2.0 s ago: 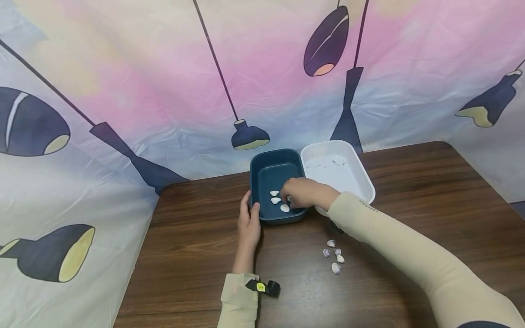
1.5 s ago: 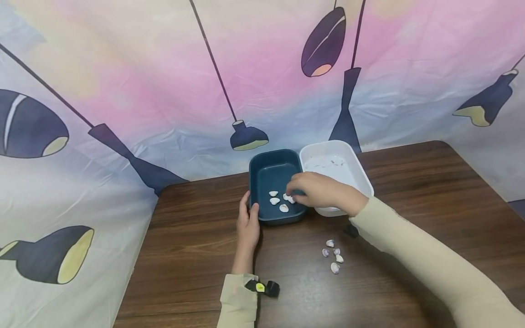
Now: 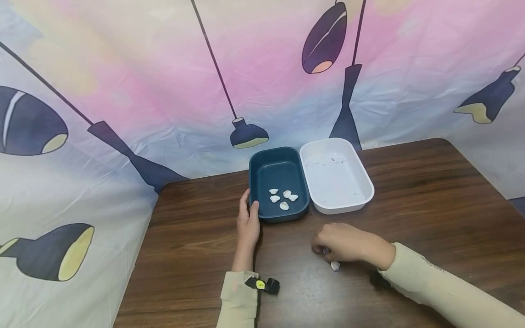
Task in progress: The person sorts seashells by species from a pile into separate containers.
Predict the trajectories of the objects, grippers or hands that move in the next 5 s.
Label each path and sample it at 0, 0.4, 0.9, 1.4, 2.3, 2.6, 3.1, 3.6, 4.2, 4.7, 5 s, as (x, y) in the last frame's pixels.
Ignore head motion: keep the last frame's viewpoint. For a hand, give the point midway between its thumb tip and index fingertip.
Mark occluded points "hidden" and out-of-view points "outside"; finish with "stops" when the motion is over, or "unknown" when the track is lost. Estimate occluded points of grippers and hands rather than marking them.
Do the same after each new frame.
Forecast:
dark purple seashell: (325, 251) (325, 250) (323, 232) (321, 208) (315, 193) stops
purple and cream seashell: (330, 241) (330, 241) (330, 241) (330, 241) (330, 241) (330, 241) (330, 241) (329, 240) (327, 235) (325, 209) (327, 191)
right hand: (321, 257) (321, 257) (315, 237) (314, 212) (315, 184) (316, 188) (316, 220) (319, 246) (317, 241) (320, 212) (321, 195)

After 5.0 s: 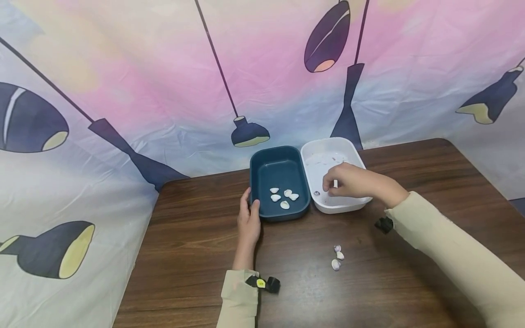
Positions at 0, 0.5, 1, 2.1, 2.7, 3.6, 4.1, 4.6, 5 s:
small purple seashell: (338, 248) (338, 248) (338, 248) (338, 248) (338, 248) (336, 239) (335, 217) (336, 198) (335, 191)
right hand: (322, 194) (320, 191) (322, 186) (329, 237) (331, 255) (329, 242) (328, 221) (330, 202) (331, 194)

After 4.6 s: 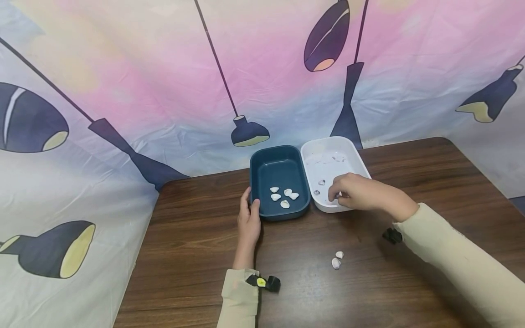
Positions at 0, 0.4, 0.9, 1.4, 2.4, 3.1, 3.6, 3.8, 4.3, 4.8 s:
small purple seashell: (336, 197) (335, 190) (329, 185) stops
cream seashell with purple edge: (339, 254) (339, 254) (339, 254) (339, 254) (339, 254) (339, 254) (338, 243) (339, 233) (344, 208) (343, 190)
right hand: (329, 202) (330, 194) (328, 188) (332, 193) (330, 248) (334, 261) (331, 248) (332, 237) (336, 213) (337, 193)

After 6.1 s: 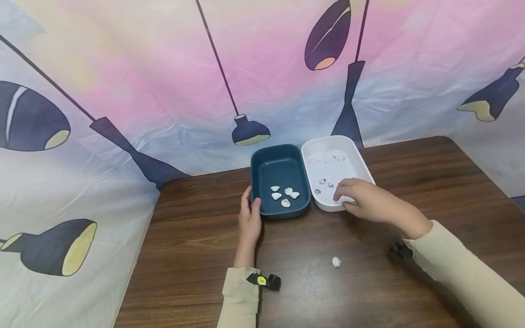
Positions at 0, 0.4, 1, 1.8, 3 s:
round white and lilac seashell: (336, 262) (336, 262) (335, 262) (334, 262) (334, 185)
right hand: (334, 203) (328, 231) (330, 264) (330, 268) (327, 190)

